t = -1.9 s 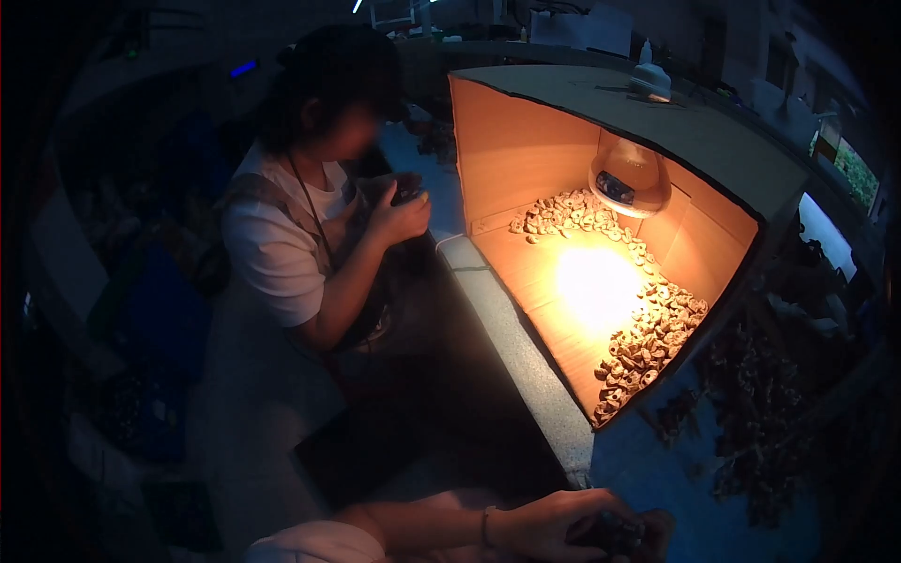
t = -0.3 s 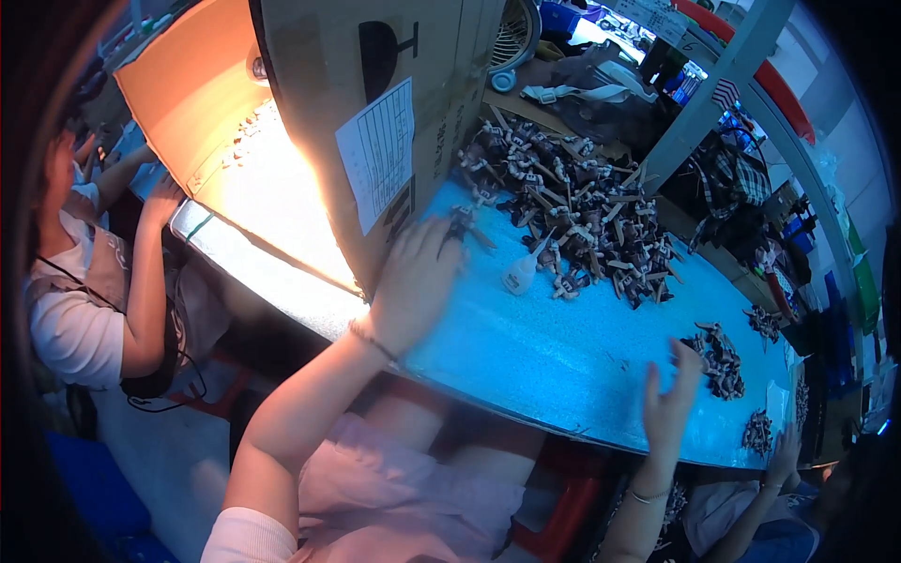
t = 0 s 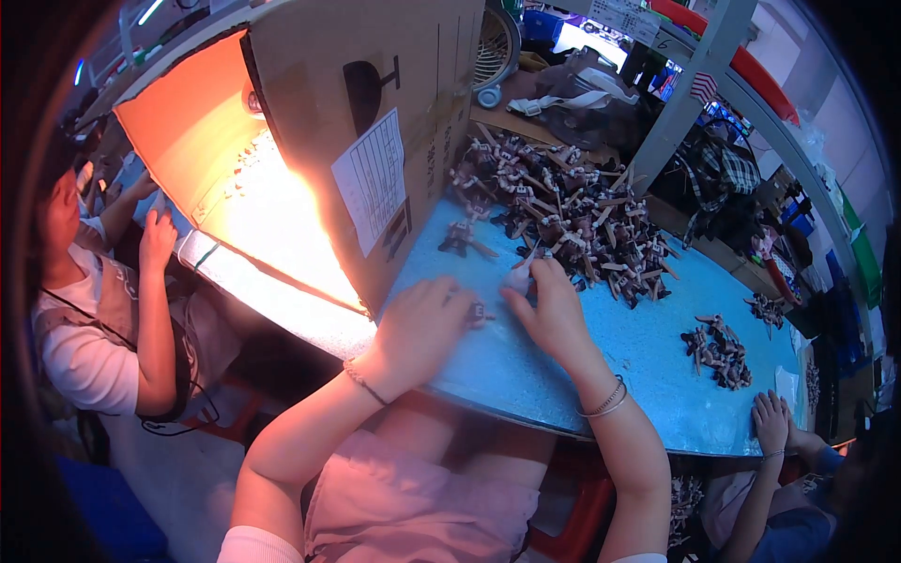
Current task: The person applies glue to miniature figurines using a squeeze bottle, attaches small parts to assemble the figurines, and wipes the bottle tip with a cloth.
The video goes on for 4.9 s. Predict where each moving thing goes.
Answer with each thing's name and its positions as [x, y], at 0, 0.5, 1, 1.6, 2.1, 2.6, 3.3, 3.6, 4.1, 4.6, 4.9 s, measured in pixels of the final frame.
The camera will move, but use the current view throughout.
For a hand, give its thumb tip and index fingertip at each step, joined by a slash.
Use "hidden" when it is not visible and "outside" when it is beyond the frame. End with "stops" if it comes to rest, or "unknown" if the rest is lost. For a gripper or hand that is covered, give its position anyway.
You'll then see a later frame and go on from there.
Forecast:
white squeeze glue bottle: [520, 277] [577, 337] [626, 398] [584, 459] [578, 461] [576, 463] [581, 471] [586, 475] [581, 477] [572, 470] [555, 475]
brown miniature figurine with sword: [474, 315] [455, 310] [437, 373] [440, 383] [440, 382] [441, 382] [444, 381] [435, 380] [433, 383] [430, 382] [414, 381]
left hand: [456, 326]/[461, 303] [449, 326]/[457, 300] [431, 379]/[415, 361] [438, 392]/[413, 378] [440, 392]/[414, 377] [436, 393]/[415, 380] [437, 389]/[413, 378] [433, 392]/[409, 375] [437, 396]/[409, 373] [436, 400]/[409, 373] [419, 402]/[391, 375]
right hand: [507, 296]/[525, 266] [566, 351]/[579, 329] [638, 428]/[632, 380] [554, 507]/[607, 443] [538, 505]/[596, 443] [541, 508]/[589, 445] [538, 516]/[583, 458] [556, 527]/[599, 459] [540, 517]/[585, 455] [540, 518]/[584, 454] [521, 521]/[565, 457]

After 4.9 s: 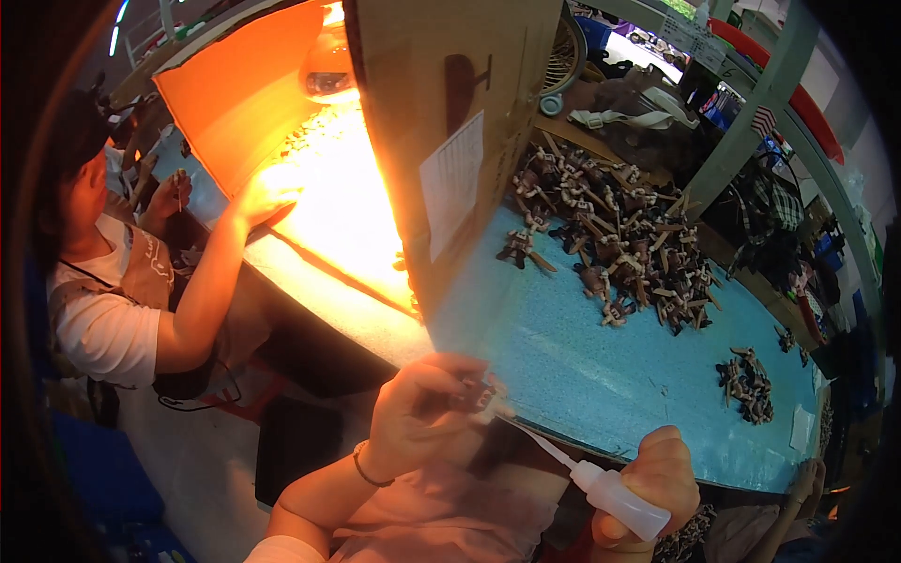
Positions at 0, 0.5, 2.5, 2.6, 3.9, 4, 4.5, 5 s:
white squeeze glue bottle: [622, 501] [587, 493] hidden hidden hidden hidden hidden [558, 291]
brown miniature figurine with sword: [477, 396] [441, 402] [329, 383] [323, 378] [279, 385] [279, 386] [384, 417] [444, 430]
small beige figurine part: hidden hidden hidden hidden [312, 252] [297, 275] [391, 398] [453, 418]
left hand: [478, 416]/[456, 389] [438, 421]/[414, 390] [335, 398]/[326, 383] [328, 396]/[319, 381] [277, 400]/[277, 383] [276, 399]/[277, 383] [370, 445]/[375, 414] [433, 454]/[432, 432]
right hand: [580, 542]/[621, 483] [553, 537]/[576, 468] [570, 311]/[590, 296] [560, 324]/[581, 308] [324, 244]/[321, 235] [311, 270]/[306, 257] [408, 412]/[404, 389] [477, 434]/[474, 415]

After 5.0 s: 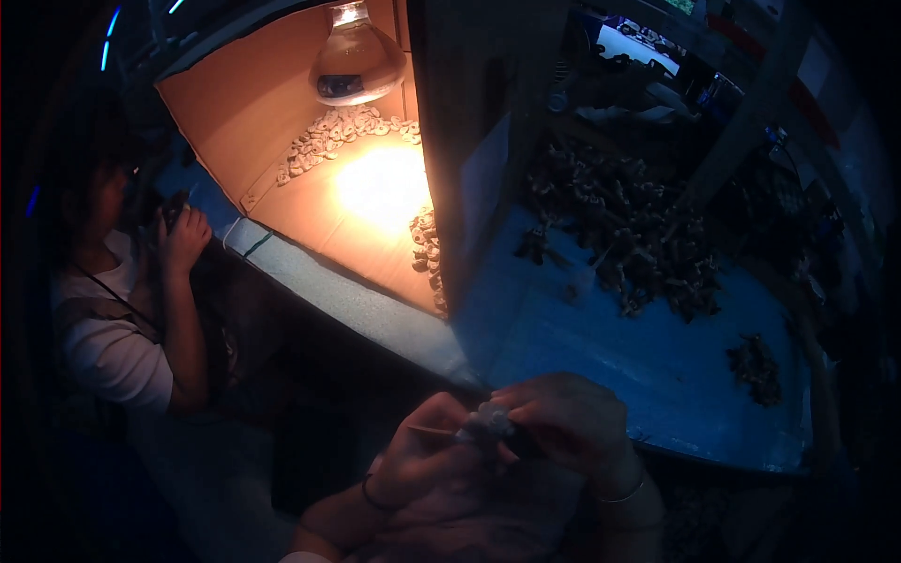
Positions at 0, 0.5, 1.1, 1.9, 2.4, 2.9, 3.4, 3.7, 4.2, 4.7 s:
brown miniature figurine with sword: [481, 428] [487, 410] [491, 399] [555, 429] [555, 418] [550, 412] [547, 420] [546, 430] [538, 434] [536, 460]
small beige figurine part: [490, 415] [488, 399] [494, 381] [557, 407] [556, 393] [550, 390] [546, 398] [558, 416] [534, 429] [533, 448]
left hand: [471, 452]/[468, 430] [484, 437]/[465, 409] [490, 415]/[474, 389] [557, 473]/[547, 387] [552, 465]/[538, 374] [542, 451]/[511, 355] [535, 461]/[513, 358] [521, 458]/[539, 390] [521, 449]/[534, 408] [524, 469]/[525, 445]
right hand: [514, 429]/[512, 411] [514, 435]/[516, 410] [517, 414]/[519, 388] [548, 477]/[563, 388] [533, 459]/[551, 368] [556, 451]/[551, 370] [540, 457]/[557, 388] [534, 466]/[558, 392] [531, 481]/[529, 463] [535, 495]/[518, 498]

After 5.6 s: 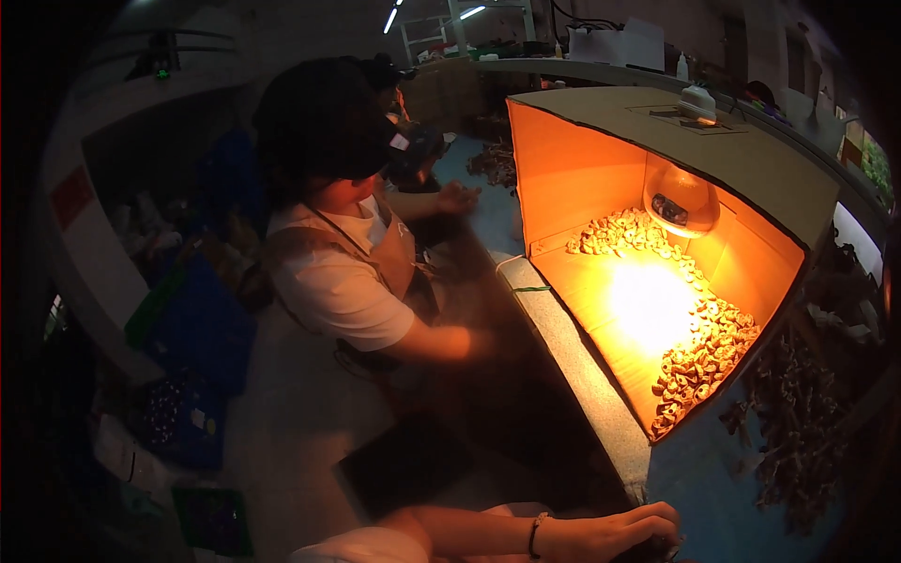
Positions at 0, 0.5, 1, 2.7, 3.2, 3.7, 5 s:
left hand: outside/[678, 543] outside/[677, 538] outside/[676, 536] [637, 540]/[657, 536] [637, 539]/[658, 536] [633, 548]/[659, 541] [624, 544]/[642, 542]
right hand: outside outside/[669, 558] outside/[670, 556] unknown

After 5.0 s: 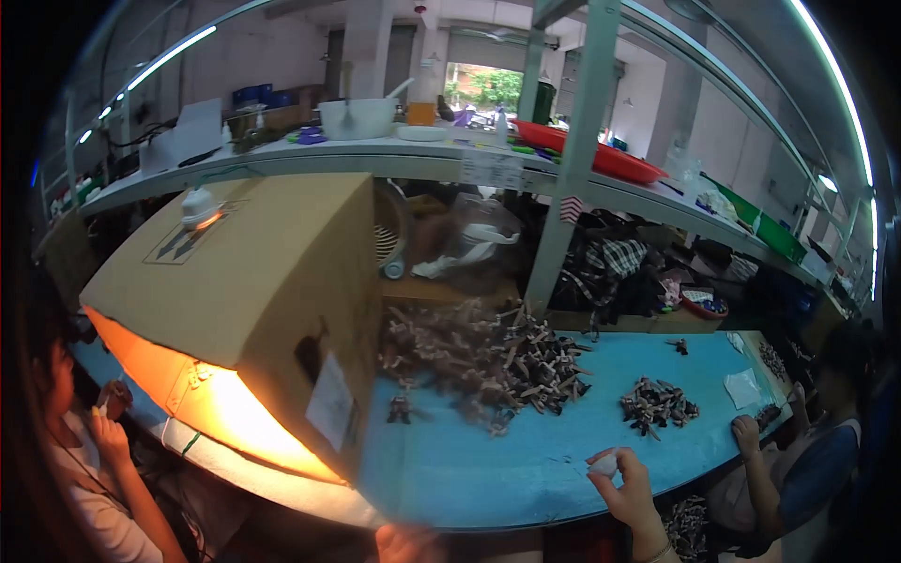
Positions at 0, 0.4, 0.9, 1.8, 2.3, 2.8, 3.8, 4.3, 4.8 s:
white squeeze glue bottle: [604, 466] [678, 328] [688, 288] [590, 468] [586, 470] [553, 476] [524, 494] [510, 500] [505, 506]
pink and white cloth: hidden [677, 288] [649, 336] [534, 477] [520, 474] [513, 450] [498, 470] [480, 473] [478, 472]
left hand: [434, 545]/[438, 536] [468, 510]/[468, 500] [470, 510]/[469, 498] [497, 450]/[502, 435] [489, 473]/[488, 469] [464, 444]/[468, 447] [455, 455]/[475, 443] [447, 476]/[445, 454] [464, 476]/[449, 454]
right hand: [580, 476]/[588, 460] [667, 331]/[666, 336] [685, 290]/[682, 291] [569, 482]/[563, 468] [564, 480]/[562, 465] [536, 491]/[540, 468] [510, 509]/[508, 487] [497, 509]/[498, 494] [491, 516]/[493, 496]

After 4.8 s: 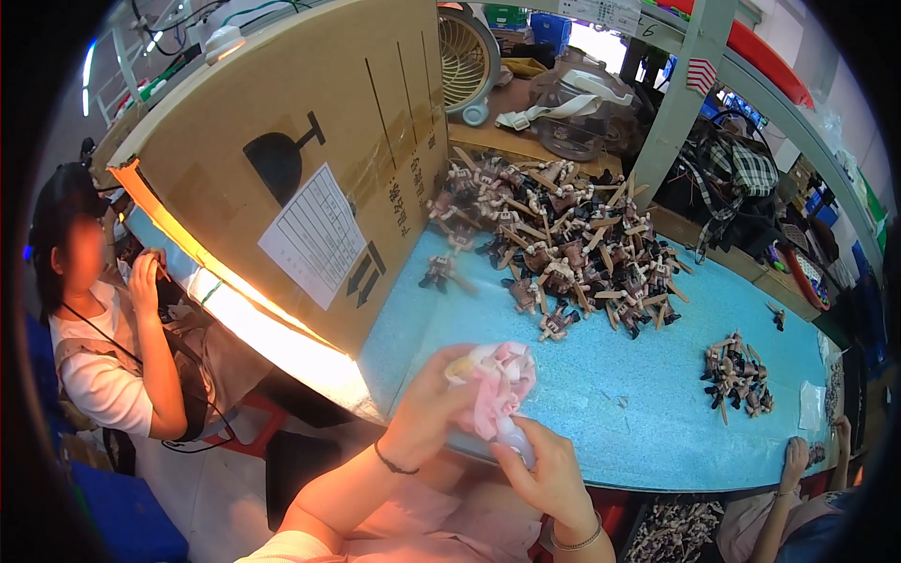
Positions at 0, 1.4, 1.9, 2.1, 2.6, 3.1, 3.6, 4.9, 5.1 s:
white squeeze glue bottle: [514, 443] [516, 470] [512, 474] [516, 475] [513, 463] [621, 362] [645, 363] hidden hidden
pink and white cloth: [493, 387] [483, 391] [431, 341] [450, 365] [485, 404] [510, 392] [613, 477] hidden hidden
left hand: [480, 385]/[475, 350] [468, 396]/[458, 348] [410, 345]/[405, 304] [428, 362]/[417, 322] [474, 404]/[459, 355] [497, 400]/[486, 351] [581, 484]/[598, 444] [503, 460]/[509, 442] [507, 461]/[513, 443]
right hand: [495, 449]/[509, 422] [514, 474]/[487, 466] [492, 487]/[488, 464] [495, 487]/[494, 462] [492, 473]/[502, 441] [604, 373]/[625, 350] [626, 488]/[648, 446] [470, 117]/[480, 121] [442, 105]/[446, 107]

